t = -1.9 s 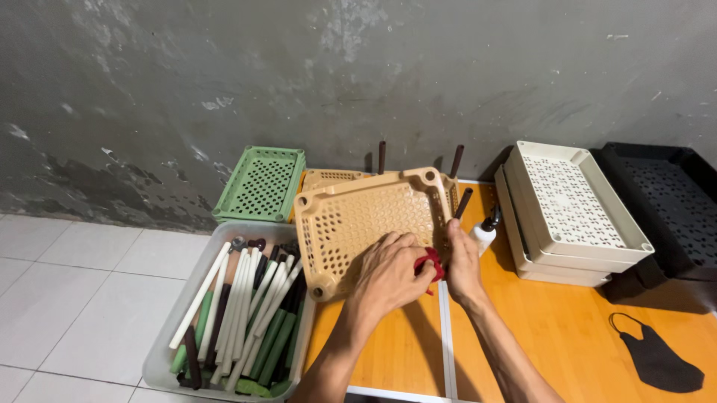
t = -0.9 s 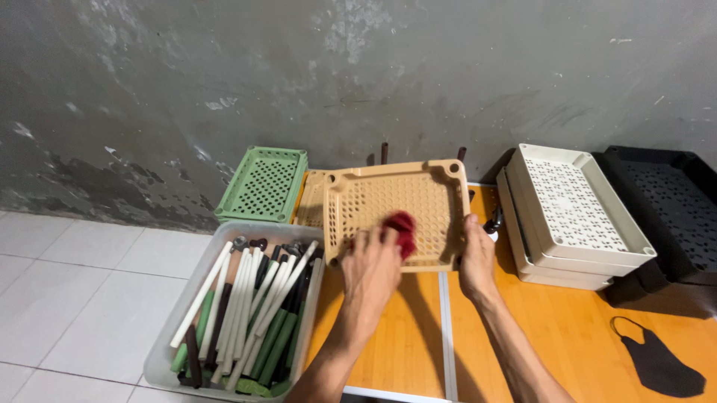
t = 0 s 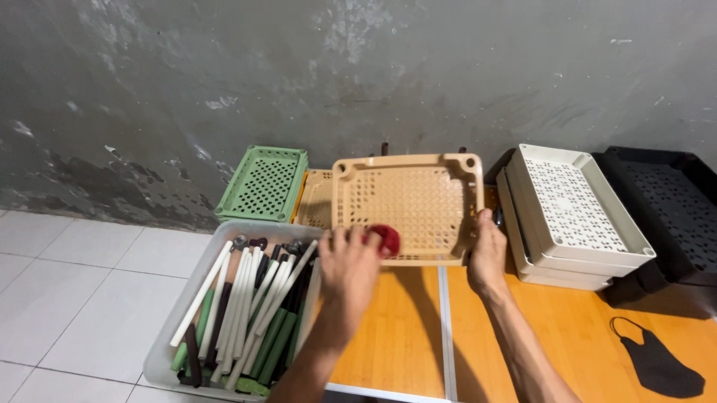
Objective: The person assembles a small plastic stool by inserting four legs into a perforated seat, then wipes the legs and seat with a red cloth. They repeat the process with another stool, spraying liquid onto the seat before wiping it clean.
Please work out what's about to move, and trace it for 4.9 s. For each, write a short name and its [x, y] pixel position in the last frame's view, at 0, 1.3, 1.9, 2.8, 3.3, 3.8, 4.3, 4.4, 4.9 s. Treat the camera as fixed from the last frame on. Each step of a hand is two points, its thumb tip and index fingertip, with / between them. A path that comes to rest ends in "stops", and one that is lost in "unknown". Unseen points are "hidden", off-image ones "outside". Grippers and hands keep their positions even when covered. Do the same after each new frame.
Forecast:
tan perforated plastic tray: [407, 210] [405, 201] [403, 227] [379, 245] [379, 240] [438, 199] [436, 211] [433, 215] [422, 212]
red cloth: [382, 240] [420, 251] [329, 202] [383, 192] [436, 220] [337, 208] [401, 269] stops
left hand: [380, 255]/[370, 238] [399, 276]/[414, 244] [332, 223]/[319, 191] [392, 198]/[391, 175] [436, 228]/[451, 204] [326, 218]/[319, 200] [399, 268]/[398, 265] [389, 266]/[381, 256] [354, 215]/[352, 197]
right hand: [487, 214]/[465, 230] [482, 217]/[460, 211] [483, 223]/[457, 229] [459, 236]/[443, 223] [460, 233]/[439, 223] [520, 211]/[494, 199] [518, 222]/[497, 209] [516, 223]/[493, 214] [501, 219]/[485, 202]

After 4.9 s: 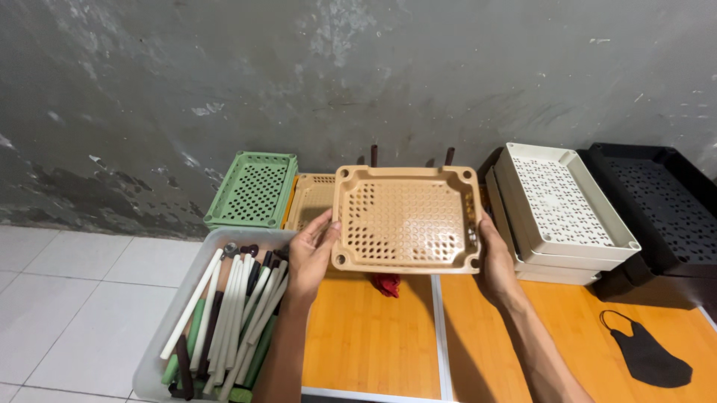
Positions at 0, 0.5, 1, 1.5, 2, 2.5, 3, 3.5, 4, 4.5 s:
tan perforated plastic tray: [407, 219] [398, 212] [391, 225] [377, 233] [361, 211] [370, 202] [377, 201] [377, 178] [359, 166] [368, 159]
white spray bottle with black nozzle: [459, 252] [459, 252] [459, 252] [459, 252] [465, 238] [436, 262] [455, 272] [415, 305] [453, 264] [444, 267]
left hand: [339, 225]/[337, 207] [317, 229]/[321, 217] [318, 231]/[322, 221] [307, 230]/[326, 225] [300, 215]/[312, 210] [303, 209]/[318, 206] [303, 208]/[318, 200] [307, 188]/[322, 182] [286, 183]/[298, 170] [306, 174]/[318, 162]
right hand: [484, 223]/[469, 207] [489, 223]/[468, 225] [468, 237]/[461, 229] [481, 227]/[478, 212] [472, 220]/[482, 206] [491, 183]/[454, 186] [494, 178]/[474, 208] [413, 246]/[400, 248] [493, 203]/[469, 207] [486, 214]/[460, 216]

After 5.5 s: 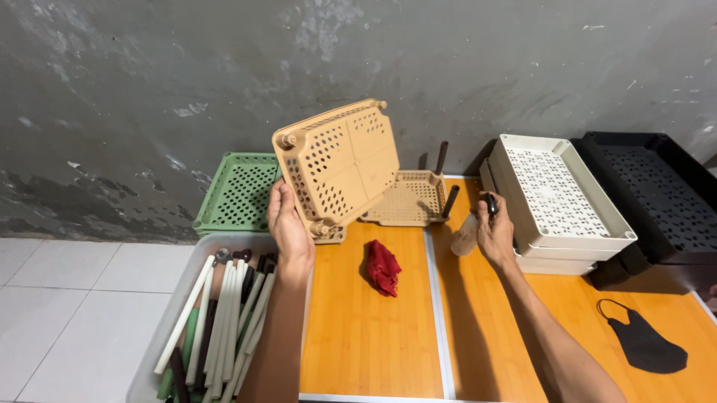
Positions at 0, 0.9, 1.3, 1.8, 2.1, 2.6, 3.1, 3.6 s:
tan perforated plastic tray: [339, 166] [350, 169] [355, 170] [365, 164] [394, 157] [396, 162] [384, 162] [391, 193]
red cloth: [382, 268] [382, 268] [382, 268] [370, 270] [415, 142] [370, 174] [368, 225] [406, 165]
left hand: [282, 185]/[293, 177] [288, 187]/[297, 176] [292, 187]/[301, 174] [305, 176]/[319, 162] [342, 168]/[358, 155] [345, 172]/[359, 158] [317, 175]/[358, 157] [335, 202]/[346, 194]
right hand: [481, 201]/[485, 194] [478, 219]/[500, 201] [398, 263]/[411, 239] [388, 296]/[375, 270] [418, 181]/[430, 136] [382, 213]/[374, 165] [386, 259]/[366, 225] [412, 188]/[401, 158]

